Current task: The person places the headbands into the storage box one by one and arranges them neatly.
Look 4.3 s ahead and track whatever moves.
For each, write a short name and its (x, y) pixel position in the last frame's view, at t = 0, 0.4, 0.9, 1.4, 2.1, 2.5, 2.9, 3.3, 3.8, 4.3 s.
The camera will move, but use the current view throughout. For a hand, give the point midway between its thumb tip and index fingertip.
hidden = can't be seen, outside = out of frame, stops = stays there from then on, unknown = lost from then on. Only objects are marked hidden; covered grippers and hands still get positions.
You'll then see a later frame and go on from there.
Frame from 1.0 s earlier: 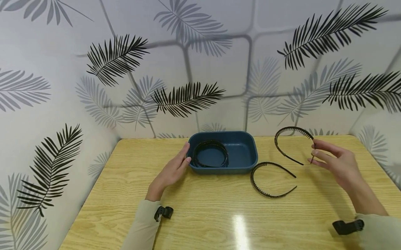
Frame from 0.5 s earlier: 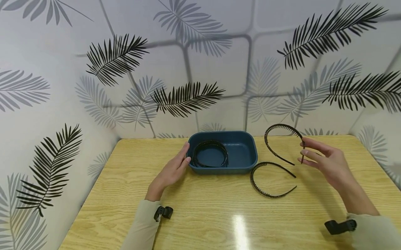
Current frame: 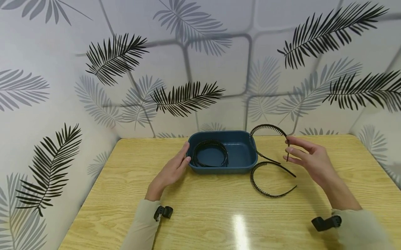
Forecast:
black toothed headband: (269, 142) (257, 142) (242, 143) (226, 144) (212, 147) (210, 148) stops
right hand: (281, 141) (269, 141) (255, 141) (242, 141) (228, 142) (225, 143) stops

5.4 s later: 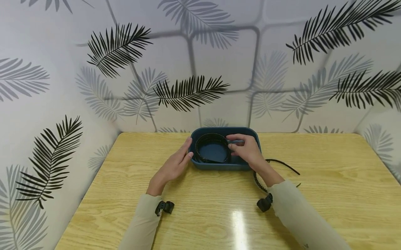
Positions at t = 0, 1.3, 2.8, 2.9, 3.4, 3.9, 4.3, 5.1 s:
black toothed headband: (276, 176) (276, 176) (276, 178) (276, 178) (279, 175) (280, 172) (282, 170) (286, 152)
right hand: (228, 140) (268, 144) (277, 162) (277, 163) (283, 164) (286, 162) (290, 161) (296, 148)

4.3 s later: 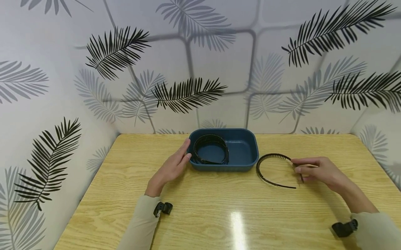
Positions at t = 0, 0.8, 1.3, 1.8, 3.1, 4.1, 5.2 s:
black toothed headband: (279, 170) (283, 153) (277, 151) (263, 148) (220, 144) (211, 147) (211, 149)
right hand: (287, 162) (293, 149) (288, 148) (275, 145) (236, 139) (226, 140) (225, 144)

